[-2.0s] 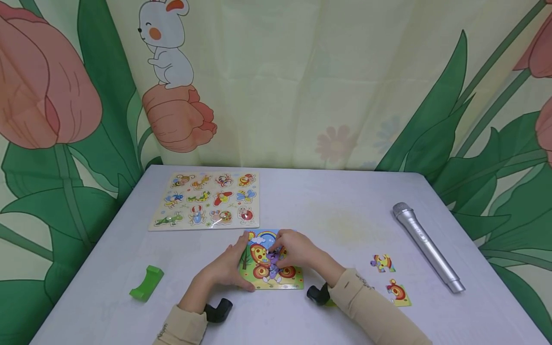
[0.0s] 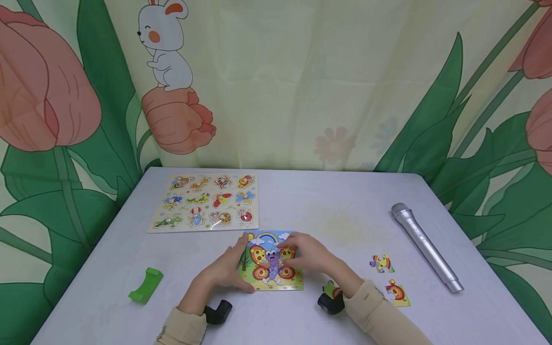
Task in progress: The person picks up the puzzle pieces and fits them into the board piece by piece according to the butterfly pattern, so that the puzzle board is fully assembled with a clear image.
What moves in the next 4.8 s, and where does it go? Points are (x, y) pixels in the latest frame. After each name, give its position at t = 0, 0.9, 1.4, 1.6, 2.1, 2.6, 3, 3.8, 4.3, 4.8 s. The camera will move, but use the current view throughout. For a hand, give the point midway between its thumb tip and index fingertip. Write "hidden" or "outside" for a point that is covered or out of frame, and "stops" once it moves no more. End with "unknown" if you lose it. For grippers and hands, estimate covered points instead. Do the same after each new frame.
yellow wing puzzle piece: (382, 263) (382, 263) (382, 263) (382, 263) (382, 263) (382, 262) (382, 263) (375, 259) (355, 253) (323, 250)
right hand: (282, 258) (324, 252) (352, 252) (364, 253) (381, 259) (388, 265) (390, 265) (385, 266) (365, 259) (334, 256)

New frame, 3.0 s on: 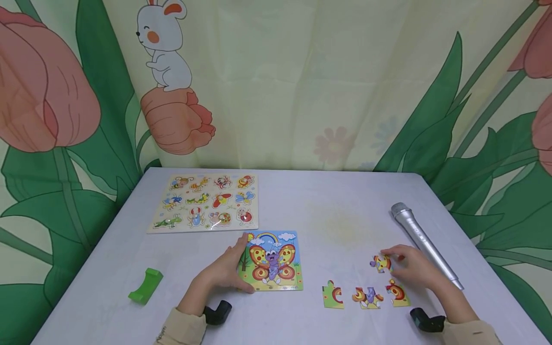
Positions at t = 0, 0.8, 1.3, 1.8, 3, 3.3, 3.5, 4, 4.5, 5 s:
yellow wing puzzle piece: (381, 263) (375, 259) (355, 253) (323, 250) (287, 254) stops
right hand: (390, 265) (384, 265) (365, 258) (334, 256) (294, 261) stops

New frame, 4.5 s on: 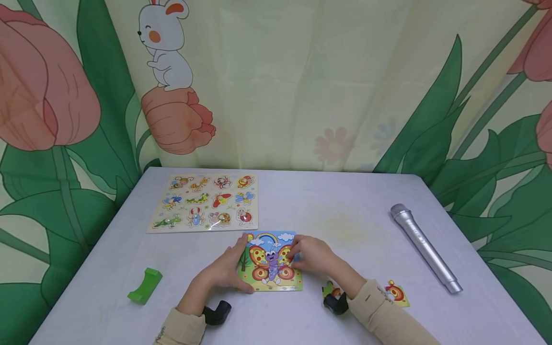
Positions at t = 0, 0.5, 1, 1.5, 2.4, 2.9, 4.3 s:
green corner puzzle piece: (329, 289) (329, 289) (329, 289) (329, 289) (332, 296) (331, 296) (267, 274)
right hand: (292, 266) (292, 265) (296, 263) (313, 273) (336, 300) (336, 298) (275, 279)

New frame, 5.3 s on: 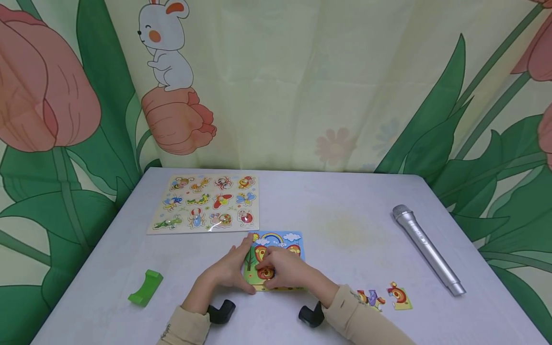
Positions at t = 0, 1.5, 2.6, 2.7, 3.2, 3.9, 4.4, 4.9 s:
butterfly body puzzle piece: (372, 299) (372, 299) (372, 299) (372, 299) (372, 299) (371, 307) (369, 304) (361, 295)
right hand: (262, 280) (272, 276) (345, 277) (351, 278) (371, 294) (375, 304) (373, 303) (367, 293)

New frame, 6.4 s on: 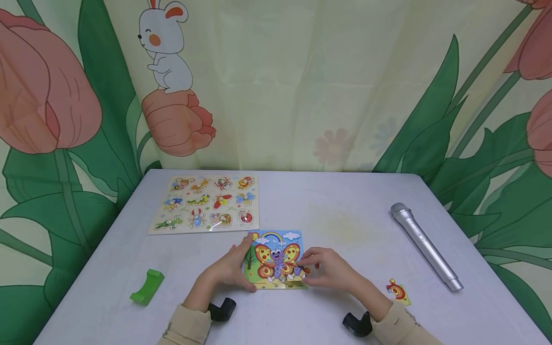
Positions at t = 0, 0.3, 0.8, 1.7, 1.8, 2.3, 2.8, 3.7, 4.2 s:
butterfly body puzzle piece: (292, 273) (280, 273) stops
right hand: (301, 275) (289, 276) (283, 277) (281, 279) (282, 279) (287, 279) (321, 272) (380, 282) (398, 294)

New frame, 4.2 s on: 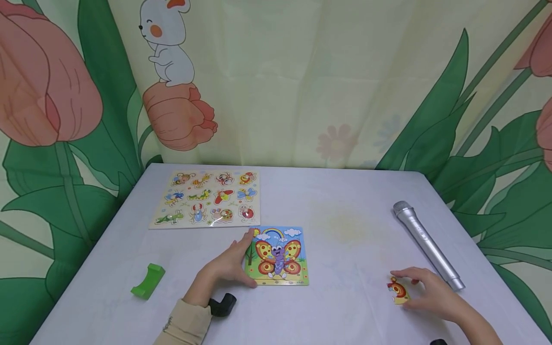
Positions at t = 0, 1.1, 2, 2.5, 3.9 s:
orange wing corner puzzle piece: (398, 290) (392, 288) (338, 267) (313, 268) (293, 267)
right hand: (399, 293) (395, 293) (341, 272) (316, 271) (297, 275)

